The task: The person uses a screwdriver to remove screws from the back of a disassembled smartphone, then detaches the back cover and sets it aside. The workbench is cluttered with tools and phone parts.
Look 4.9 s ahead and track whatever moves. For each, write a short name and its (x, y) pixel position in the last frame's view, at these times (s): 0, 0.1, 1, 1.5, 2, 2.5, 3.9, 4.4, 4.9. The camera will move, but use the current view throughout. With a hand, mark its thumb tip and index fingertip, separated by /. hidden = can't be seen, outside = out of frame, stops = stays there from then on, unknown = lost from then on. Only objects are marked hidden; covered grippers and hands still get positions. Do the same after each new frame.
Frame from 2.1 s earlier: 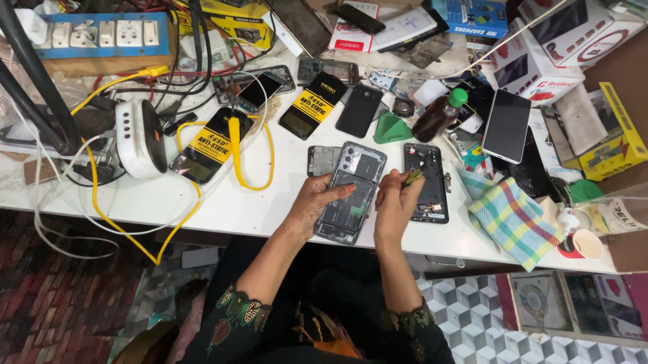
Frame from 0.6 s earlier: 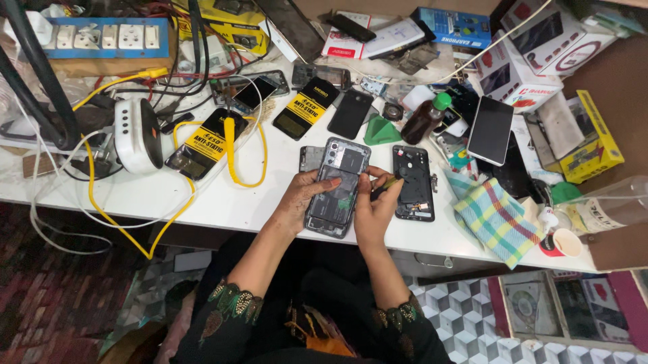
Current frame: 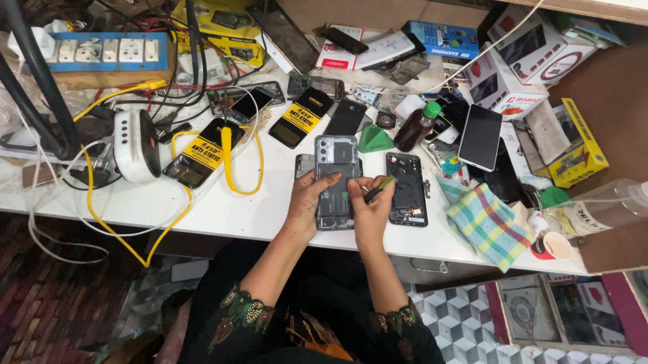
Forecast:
grey smartphone with exposed back: (337, 183) (334, 186) (327, 204) (330, 206) stops
green and black screwdriver: (377, 190) (376, 192) (402, 201) (391, 176) (384, 185) (382, 184) (377, 187) stops
left hand: (336, 176)/(338, 173) (333, 173)/(338, 168) (322, 171)/(344, 174) (333, 176)/(344, 172) (335, 179)/(343, 176) stops
right hand: (352, 185)/(370, 186) (350, 186)/(371, 186) (402, 182)/(381, 191) (371, 153)/(367, 155) (362, 172)/(359, 171) (359, 171)/(357, 168) (355, 174)/(351, 170) (355, 171)/(353, 168) (355, 172)/(360, 170)

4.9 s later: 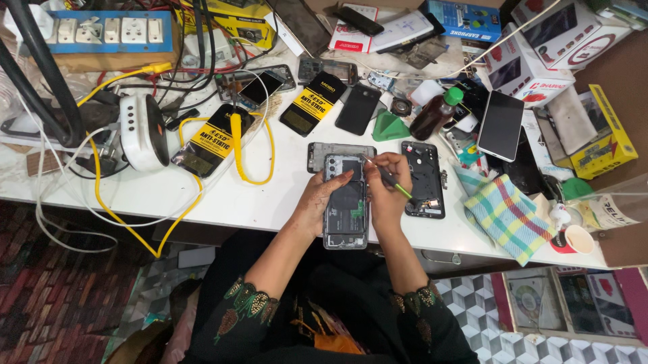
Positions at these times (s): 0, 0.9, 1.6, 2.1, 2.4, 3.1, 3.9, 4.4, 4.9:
green and black screwdriver: (392, 181) (377, 184) (374, 186) (374, 185) (373, 185) (372, 185) (370, 184) (377, 182) (360, 181)
right hand: (371, 164)/(375, 162) (354, 174)/(354, 165) (345, 179)/(349, 174) (343, 178)/(347, 172) (343, 177)/(345, 171) (344, 176)/(345, 172) (342, 176)/(344, 171) (355, 170)/(353, 161) (345, 169)/(337, 157)

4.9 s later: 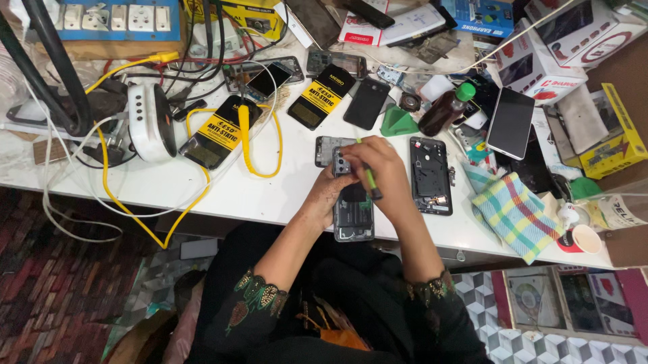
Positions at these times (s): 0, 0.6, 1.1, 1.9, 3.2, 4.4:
green and black screwdriver: (369, 174) (340, 166) (340, 164) (391, 167) (387, 177) (384, 177)
right hand: (353, 162)/(346, 150) (343, 169)/(338, 162) (341, 165)/(336, 155) (376, 148)/(380, 146) (370, 168)/(369, 162) (366, 166)/(366, 159)

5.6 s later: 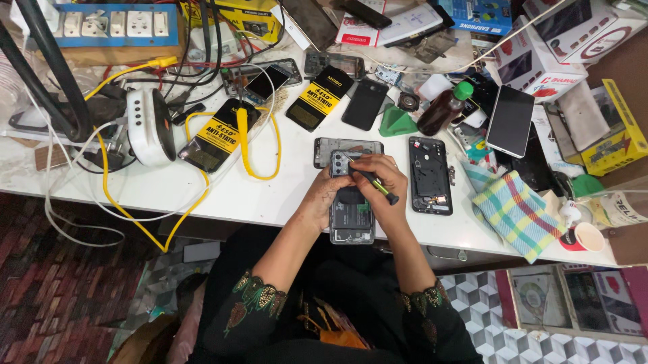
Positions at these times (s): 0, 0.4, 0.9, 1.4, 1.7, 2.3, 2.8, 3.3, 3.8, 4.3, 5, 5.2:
green and black screwdriver: (374, 181) (374, 181) (375, 183) (390, 185) (397, 181) (401, 187) (397, 178) (399, 178) (400, 179) (395, 176) (395, 178) (391, 179)
left hand: (351, 181)/(359, 153) (351, 180)/(358, 157) (350, 181)/(358, 157) (357, 179)/(356, 151) (351, 176)/(354, 145) (350, 172)/(348, 142) (352, 177)/(356, 150) stops
right hand: (356, 178)/(354, 167) (357, 178)/(354, 167) (358, 178)/(357, 168) (373, 171)/(374, 164) (385, 173)/(384, 166) (389, 176)/(388, 170) (377, 164)/(378, 161) (377, 163)/(376, 158) (379, 163)/(378, 160) (374, 162)/(374, 159) (374, 162)/(373, 159) (368, 165)/(368, 162)

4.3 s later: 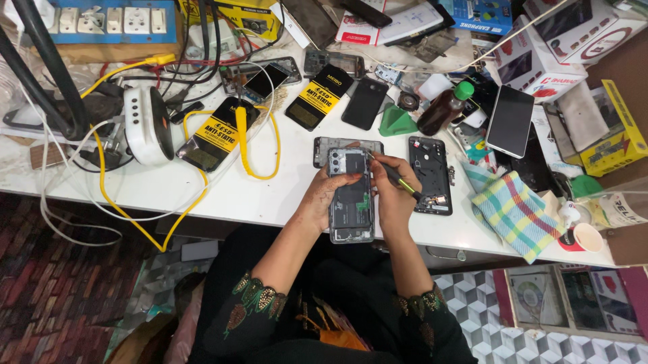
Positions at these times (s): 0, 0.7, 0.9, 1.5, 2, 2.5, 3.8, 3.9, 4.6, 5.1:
green and black screwdriver: (396, 177) (395, 179) (391, 180) (406, 170) (416, 153) (401, 130) (387, 125) (388, 124) (378, 129) (364, 134)
right hand: (375, 163)/(375, 160) (374, 163)/(374, 160) (369, 166)/(369, 163) (386, 159)/(394, 154) (396, 153)/(422, 135) (379, 141)/(438, 112) (369, 134)/(406, 108) (371, 137)/(404, 108) (367, 137)/(394, 113) (368, 143)/(372, 112)

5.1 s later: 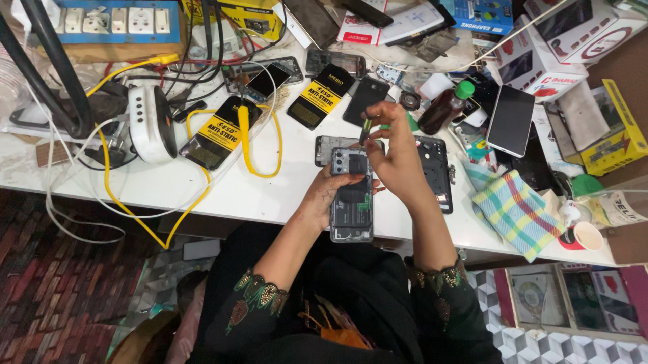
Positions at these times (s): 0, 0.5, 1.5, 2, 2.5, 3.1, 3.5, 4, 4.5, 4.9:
green and black screwdriver: (366, 131) (369, 130) (375, 125) (377, 126) (375, 124) (373, 128) (374, 128) (374, 128) (374, 130) (403, 136)
right hand: (370, 141)/(373, 110) (370, 143)/(382, 108) (366, 133)/(390, 110) (374, 131)/(395, 107) (368, 132)/(390, 108) (375, 135)/(391, 109) (370, 135)/(392, 109) (372, 132)/(393, 110) (370, 136)/(390, 113) (397, 139)/(441, 120)

